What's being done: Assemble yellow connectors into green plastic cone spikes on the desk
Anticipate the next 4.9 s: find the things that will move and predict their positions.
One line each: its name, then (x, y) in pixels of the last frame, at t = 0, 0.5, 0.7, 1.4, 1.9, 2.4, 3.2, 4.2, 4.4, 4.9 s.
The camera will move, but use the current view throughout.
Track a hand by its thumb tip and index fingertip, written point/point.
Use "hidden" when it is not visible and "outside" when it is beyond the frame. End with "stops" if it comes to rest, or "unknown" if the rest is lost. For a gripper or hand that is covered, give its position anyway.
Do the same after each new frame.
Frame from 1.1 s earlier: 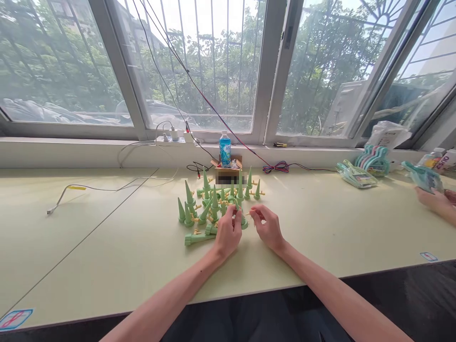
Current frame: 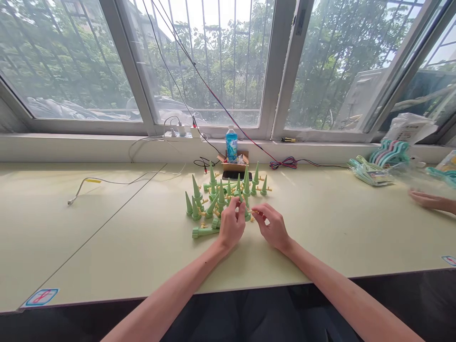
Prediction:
left hand: (245, 203)/(245, 206) (247, 205)/(245, 210) (247, 207)/(245, 211) (249, 210)/(248, 214) (211, 198)/(215, 198) (189, 195)/(199, 196) (229, 198)/(232, 203) (248, 215)/(246, 222) (247, 213)/(243, 222) (250, 217)/(250, 220)
right hand: (256, 213)/(251, 213) (254, 214)/(252, 216) (254, 214)/(253, 219) (256, 213)/(261, 227) (259, 210)/(264, 224) (257, 211)/(264, 224) (258, 209)/(265, 222) (256, 210)/(261, 223) (255, 215)/(256, 219) (257, 213)/(262, 224)

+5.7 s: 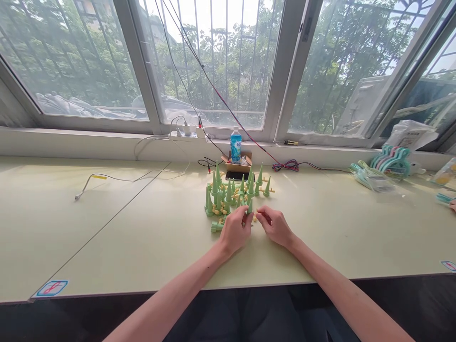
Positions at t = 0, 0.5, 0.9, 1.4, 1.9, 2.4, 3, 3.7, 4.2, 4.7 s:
green cone spike with yellow connector: (250, 209) (252, 210) (250, 208) (252, 208) (252, 212) (257, 219) (257, 207) (259, 215) (256, 209) (255, 212)
left hand: (252, 214)/(251, 218) (252, 216)/(253, 217) (251, 214)/(251, 216) (250, 210)/(251, 207) (251, 206)/(253, 210) (255, 217)/(254, 207) (247, 204)/(248, 224) (255, 210)/(256, 226) (259, 216)/(262, 211) (254, 217)/(262, 209)
right hand: (258, 215)/(259, 220) (260, 213)/(266, 224) (259, 212)/(264, 222) (260, 210)/(261, 217) (261, 211)/(260, 217) (263, 210)/(266, 220) (267, 207)/(267, 216) (265, 211)/(264, 219) (265, 210)/(266, 219) (264, 209)/(268, 220)

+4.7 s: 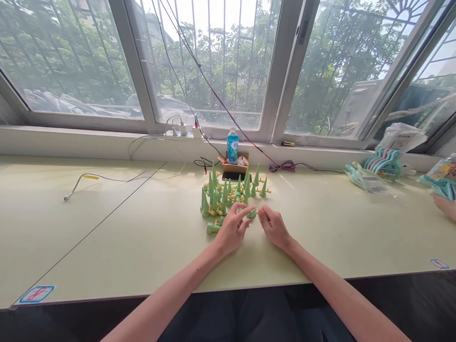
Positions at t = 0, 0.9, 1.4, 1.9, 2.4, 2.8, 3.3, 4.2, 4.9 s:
left hand: (250, 218)/(258, 210) (254, 215)/(249, 225) (255, 218)/(252, 215) (251, 212)/(248, 210) (249, 209)/(253, 230) (255, 217)/(251, 226) (253, 223)/(259, 217) (254, 214)/(251, 229) (254, 222)/(253, 215)

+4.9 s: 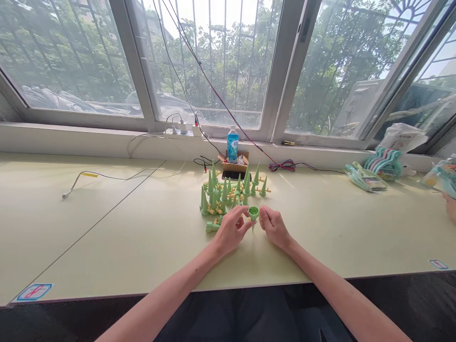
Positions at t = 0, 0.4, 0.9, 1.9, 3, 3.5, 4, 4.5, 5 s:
left hand: (254, 221)/(253, 215) (253, 216)/(251, 210) (250, 208)/(248, 225) (252, 216)/(253, 211) (257, 219)/(252, 221) (255, 216)/(252, 221) (250, 209)/(256, 226) (253, 213)/(251, 227) (254, 221)/(260, 215)

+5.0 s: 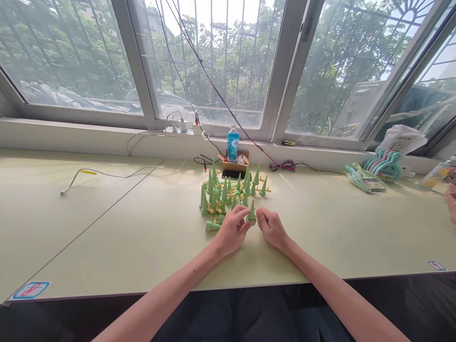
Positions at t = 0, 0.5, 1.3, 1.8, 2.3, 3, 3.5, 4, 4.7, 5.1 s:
green cone spike with yellow connector: (252, 212) (255, 211) (252, 221) (251, 219) (246, 218) (251, 230) (251, 229) (252, 230) (252, 230) (251, 222)
left hand: (254, 220)/(260, 214) (250, 209)/(250, 205) (255, 217)/(252, 211) (253, 216)/(252, 210) (248, 210)/(244, 210) (251, 217)/(248, 219) (248, 217)/(249, 213) (248, 216)/(249, 216) (247, 215)/(250, 218) (244, 213)/(247, 217)
right hand: (258, 210)/(262, 223) (260, 207)/(264, 218) (256, 210)/(261, 222) (255, 209)/(260, 222) (253, 213)/(251, 214) (258, 210)/(258, 215) (259, 208)/(258, 214) (259, 207)/(259, 215) (259, 208)/(257, 214) (261, 204)/(260, 210)

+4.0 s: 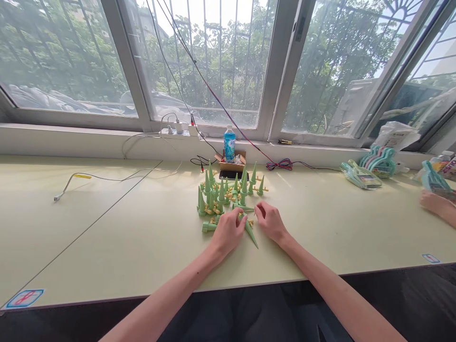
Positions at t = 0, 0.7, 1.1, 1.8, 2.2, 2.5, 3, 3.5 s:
green cone spike with yellow connector: (249, 230) (250, 230) (249, 222) (247, 220) (245, 216) stops
left hand: (246, 216)/(246, 216) (244, 216)/(248, 218) (242, 213)/(244, 217) (242, 212)/(244, 213) (249, 214)/(246, 205) stops

